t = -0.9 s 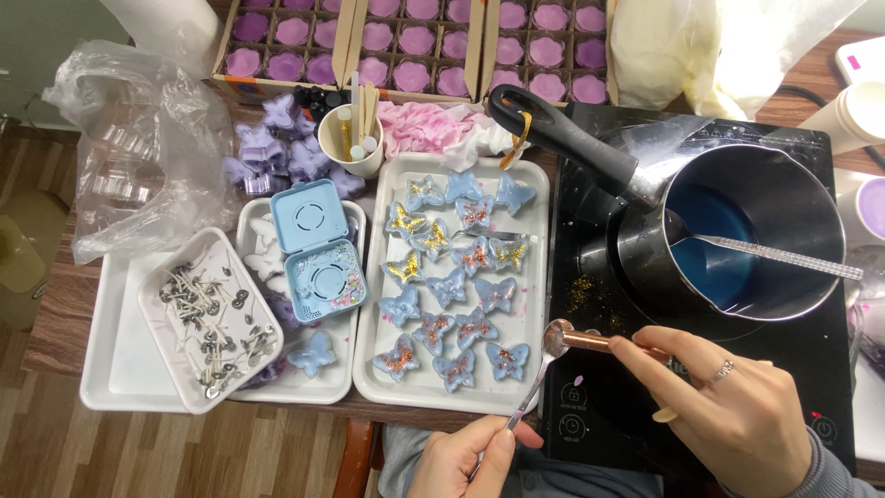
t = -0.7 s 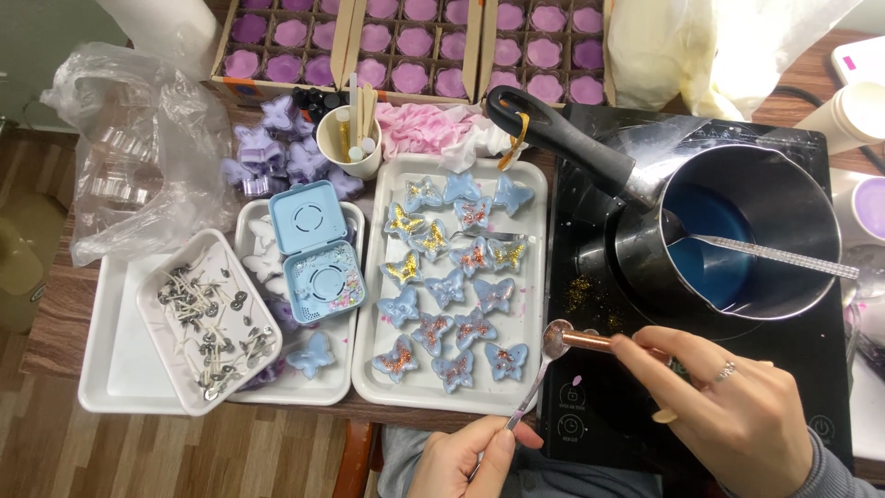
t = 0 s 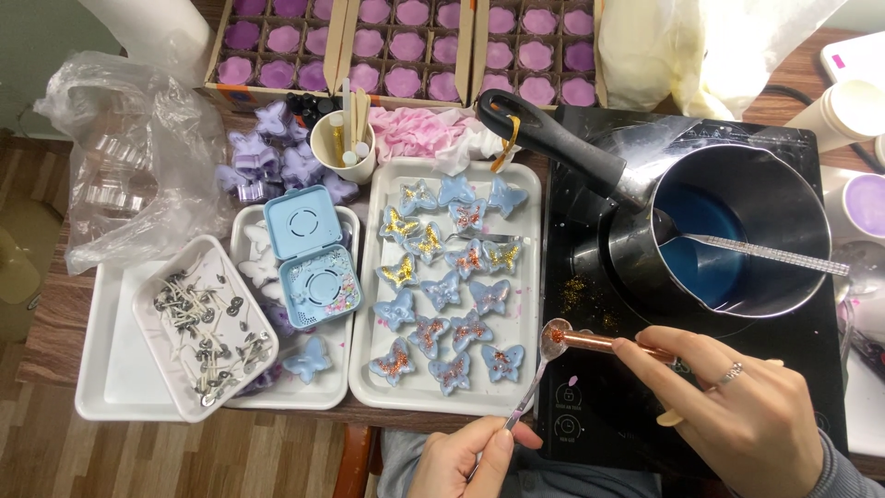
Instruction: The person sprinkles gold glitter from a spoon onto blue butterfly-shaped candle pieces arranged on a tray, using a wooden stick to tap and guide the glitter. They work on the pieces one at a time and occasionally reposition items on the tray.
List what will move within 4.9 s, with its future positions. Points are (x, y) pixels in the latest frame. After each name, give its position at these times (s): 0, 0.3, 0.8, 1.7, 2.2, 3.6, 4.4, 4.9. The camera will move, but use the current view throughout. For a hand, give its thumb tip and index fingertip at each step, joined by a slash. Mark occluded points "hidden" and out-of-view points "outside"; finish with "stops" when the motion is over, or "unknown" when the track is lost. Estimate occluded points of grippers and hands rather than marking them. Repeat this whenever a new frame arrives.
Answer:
small metal spoon: (534, 383) (534, 384) (535, 383) (534, 383) (533, 381) (528, 368) (508, 312) (502, 307)
tube of copper glitter: (607, 344) (608, 343) (608, 342) (608, 343) (606, 342) (604, 335) (555, 373) (541, 410)
flat wooden stick: (671, 418) (670, 413) (672, 415) (671, 418) (667, 415) (693, 381) (610, 395) (580, 435)
left hand: (504, 432)/(525, 442) (503, 433)/(525, 444) (504, 434)/(526, 444) (502, 432)/(524, 444) (505, 431)/(524, 442) (501, 425)/(525, 443) (499, 364)/(516, 397) (497, 352)/(512, 385)
right hand: (658, 379)/(625, 336) (659, 383)/(628, 333) (661, 375)/(628, 331) (657, 374)/(626, 334) (655, 373)/(624, 335) (624, 350)/(624, 320) (559, 400)/(549, 367) (537, 435)/(529, 401)

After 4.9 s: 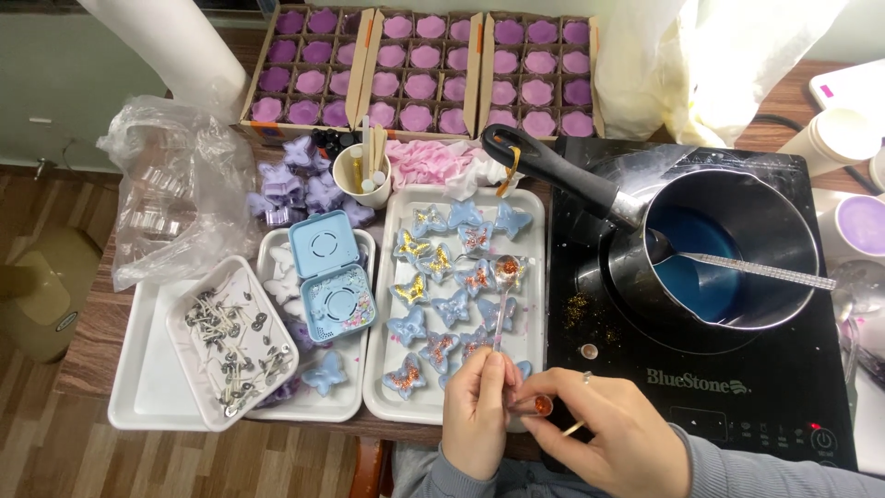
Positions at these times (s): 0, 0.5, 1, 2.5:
small metal spoon: (502, 311) (511, 320) (517, 320) (525, 359)
tube of copper glitter: (536, 405) (536, 419) (536, 420) (571, 326)
flat wooden stick: (573, 429) (570, 434) (576, 433) (629, 368)
left hand: (497, 353)/(512, 385) (504, 365)/(520, 396) (507, 369)/(525, 398) (508, 410)/(512, 448)
right hand: (532, 428)/(525, 397) (527, 438)/(519, 406) (527, 441)/(517, 405) (588, 345)/(580, 314)

